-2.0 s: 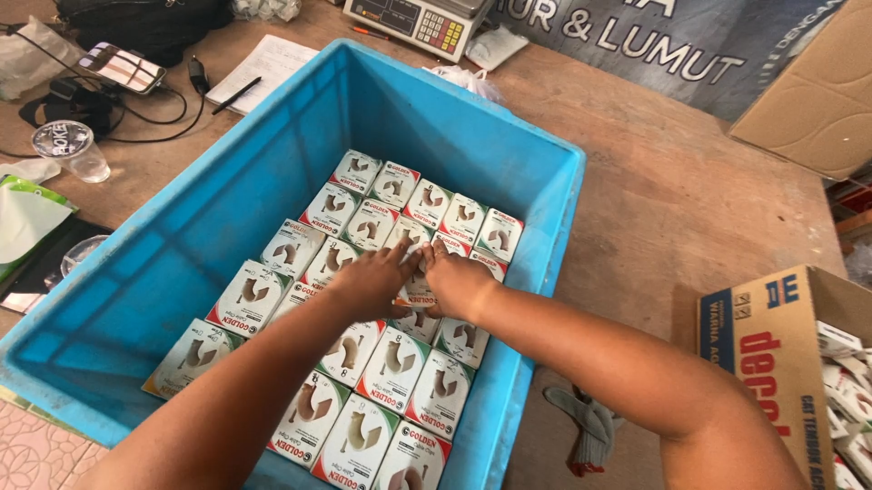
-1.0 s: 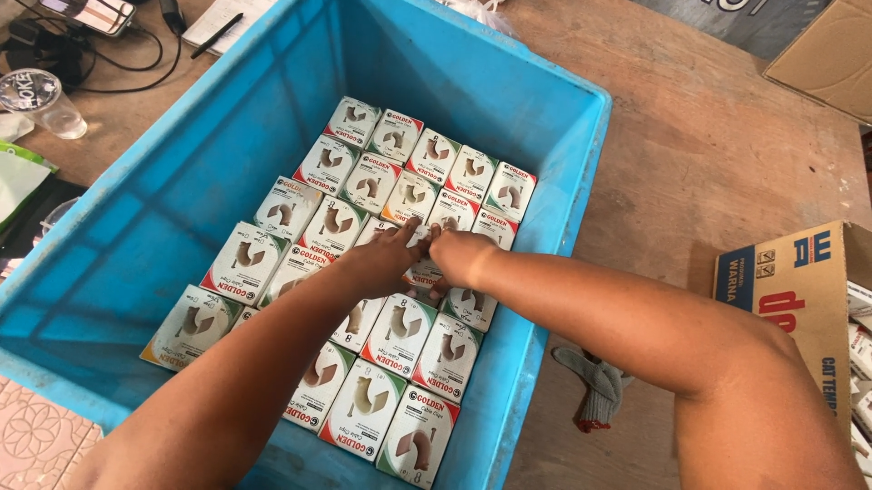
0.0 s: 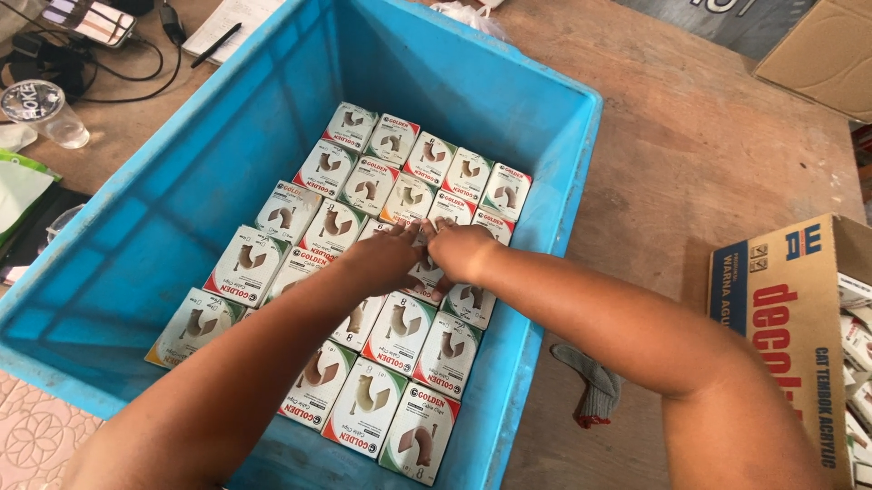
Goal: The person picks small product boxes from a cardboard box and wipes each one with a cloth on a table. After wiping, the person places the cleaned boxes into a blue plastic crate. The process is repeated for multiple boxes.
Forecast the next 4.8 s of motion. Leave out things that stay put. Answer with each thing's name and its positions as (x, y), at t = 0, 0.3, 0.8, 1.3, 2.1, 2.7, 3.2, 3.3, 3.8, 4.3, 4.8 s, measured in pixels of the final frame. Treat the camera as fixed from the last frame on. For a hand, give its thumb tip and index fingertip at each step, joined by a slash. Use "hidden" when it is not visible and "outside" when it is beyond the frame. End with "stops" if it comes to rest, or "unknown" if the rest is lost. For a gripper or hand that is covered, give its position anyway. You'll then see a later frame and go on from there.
small white Golden cable clip box: hidden hidden hidden (794, 366) (794, 366) (794, 366) (794, 366) (794, 366) (794, 366) (821, 375) outside
left hand: (417, 286)/(427, 252) (418, 281)/(417, 224) (527, 315)/(549, 201) (650, 420)/(708, 344) (605, 459)/(627, 397) outside (868, 398)/outside (840, 381)/(855, 345) (782, 390)/(782, 344) (793, 375)/(802, 355) (835, 361)/(847, 351)
right hand: (436, 298)/(427, 223) (412, 291)/(425, 204) (527, 338)/(555, 175) (685, 458)/(747, 352) (618, 478)/(641, 398) outside outside (863, 413)/outside (807, 396)/(814, 339) (847, 370)/(843, 356) outside

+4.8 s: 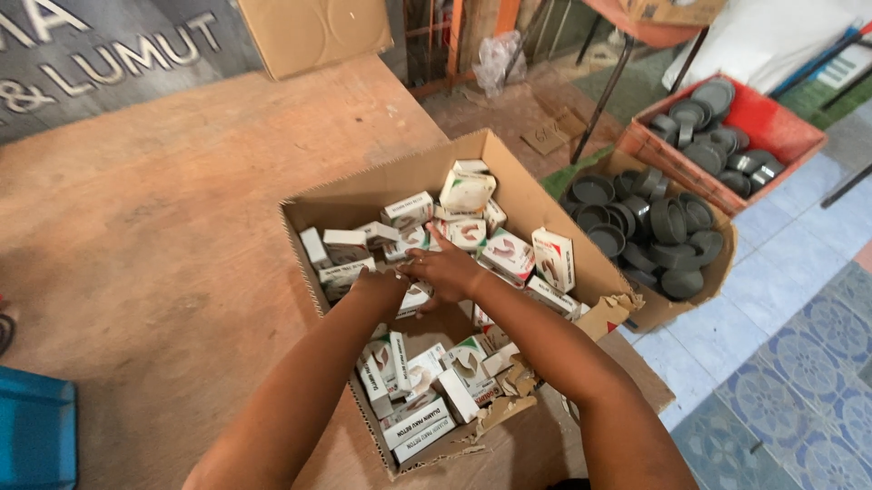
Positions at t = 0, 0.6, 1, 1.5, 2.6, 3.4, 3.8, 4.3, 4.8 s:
small white Golden cable clip box: (413, 295) (330, 358) outside outside outside outside outside outside outside
left hand: (388, 305)/(400, 282) (291, 401)/(317, 328) outside outside outside outside outside outside outside
right hand: (419, 313)/(401, 269) (327, 394)/(303, 314) outside outside outside outside outside outside outside

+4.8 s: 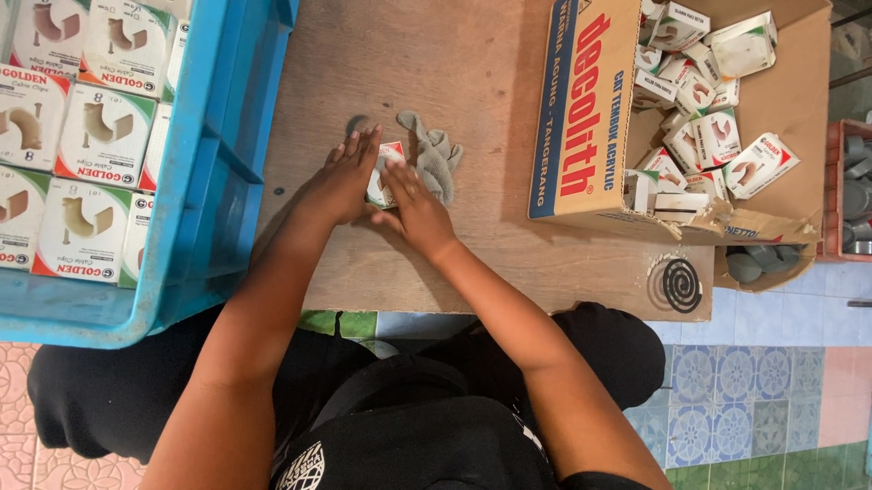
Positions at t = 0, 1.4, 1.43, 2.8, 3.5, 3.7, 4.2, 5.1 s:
left hand: (378, 221)/(377, 129) (378, 222)/(359, 128) (378, 222)/(359, 128) (371, 214)/(346, 122) (369, 215)/(351, 124) (372, 213)/(354, 130) (380, 214)/(359, 136) (383, 214)/(361, 138)
right hand: (368, 222)/(382, 171) (364, 226)/(369, 187) (365, 230)/(370, 191) (350, 192)/(361, 149) (356, 214)/(365, 168) (351, 190)/(365, 144) (359, 188)/(378, 141) (362, 183)/(378, 137)

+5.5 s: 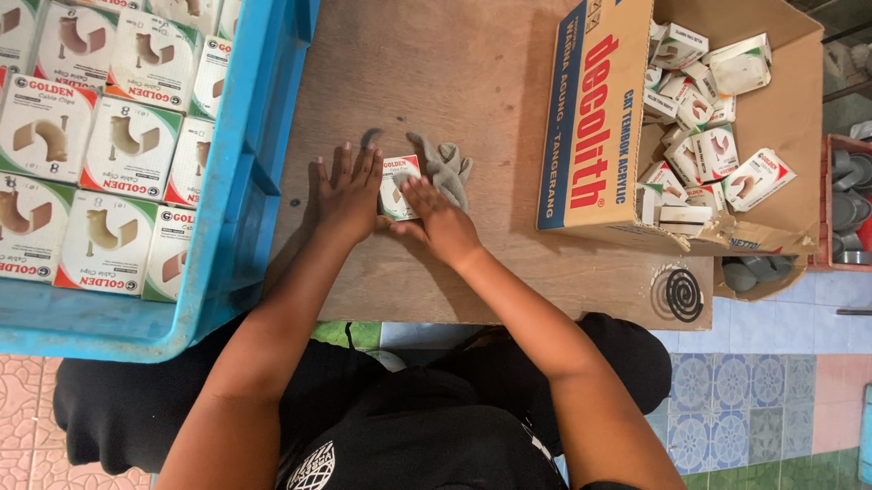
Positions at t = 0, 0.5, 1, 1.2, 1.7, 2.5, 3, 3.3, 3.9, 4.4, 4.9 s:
left hand: (395, 223)/(378, 150) (400, 225)/(379, 149) (398, 225)/(382, 152) (399, 224)/(383, 152) (397, 222)/(383, 153) (385, 218)/(369, 139) (386, 208)/(374, 142) (397, 227)/(376, 145) stops
right hand: (396, 231)/(403, 185) (399, 249)/(403, 205) (398, 235)/(399, 203) (398, 224)/(396, 197) (418, 229)/(398, 209) (378, 196)/(379, 167) (374, 200)/(386, 159) (387, 199)/(403, 162) (379, 224)/(385, 182) (380, 255)/(382, 213) (391, 245)/(394, 216)

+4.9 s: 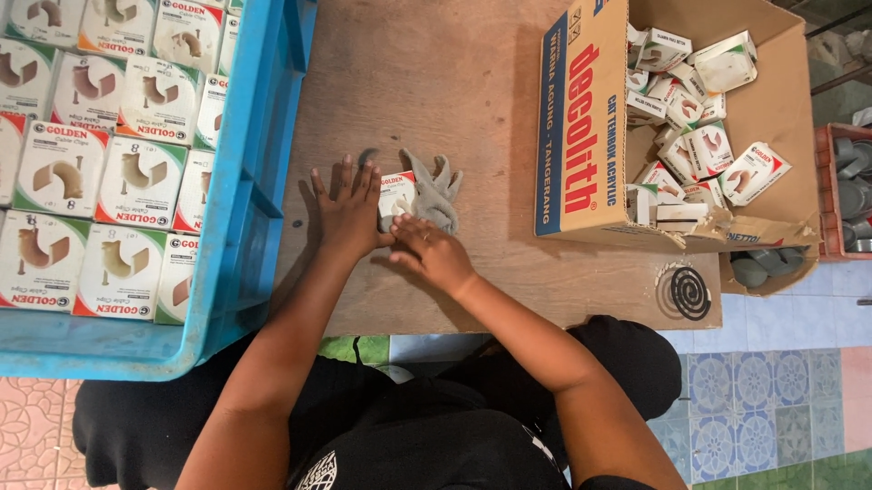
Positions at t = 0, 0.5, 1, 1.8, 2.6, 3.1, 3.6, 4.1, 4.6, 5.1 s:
small white Golden cable clip box: (396, 199) (395, 198) (398, 201) (399, 198) (401, 202) (397, 209) (404, 208) (405, 187) (403, 181) (402, 208)
grey cloth glove with red cuff: (435, 195) (436, 186) (435, 187) (436, 182) (440, 185) (439, 177) stops
left hand: (395, 239)/(377, 169) (393, 239)/(375, 167) (398, 240)/(376, 169) (392, 238)/(376, 160) (394, 240)/(377, 162) (397, 243)/(378, 165) (397, 241)/(387, 177) (390, 220)/(405, 161) (400, 197)/(401, 184) (418, 234)/(413, 211)
right hand: (390, 258)/(391, 230) (386, 246)/(387, 212) (408, 247)/(399, 234) (386, 245)/(383, 206) (395, 245)/(396, 209) (397, 216)/(398, 190) (413, 244)/(398, 178) (411, 214)/(409, 166) (414, 191)/(415, 170) (418, 223)/(414, 210)

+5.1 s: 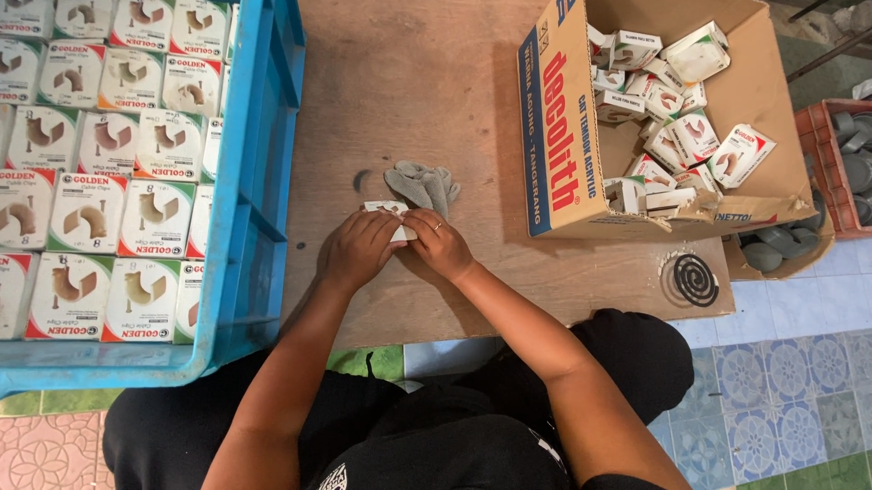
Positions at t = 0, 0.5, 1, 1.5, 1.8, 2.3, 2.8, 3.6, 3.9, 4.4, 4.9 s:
small white Golden cable clip box: (390, 219) (386, 225) (387, 225) (386, 224) (386, 223) (383, 227) (383, 224) (380, 224) (372, 223) stops
grey cloth glove with red cuff: (424, 186) (424, 186) (424, 186) (419, 183) (420, 187) (426, 196) (422, 206) (419, 213) (421, 193) stops
left hand: (407, 242)/(400, 220) (405, 255)/(398, 244) (398, 259)/(394, 248) (393, 256)/(390, 241) (395, 253)/(391, 230) (383, 254)/(372, 197) (378, 264)/(365, 189) (376, 261)/(351, 182) (377, 262)/(356, 180) (376, 260)/(360, 188) (376, 259)/(360, 192)
right hand: (406, 232)/(401, 219) (407, 245)/(400, 235) (416, 245)/(402, 226) (414, 202)/(403, 193) (424, 194)/(417, 186) (382, 255)/(381, 215) (382, 273)/(388, 237) (376, 288)/(372, 250) (367, 241)/(370, 204) stops

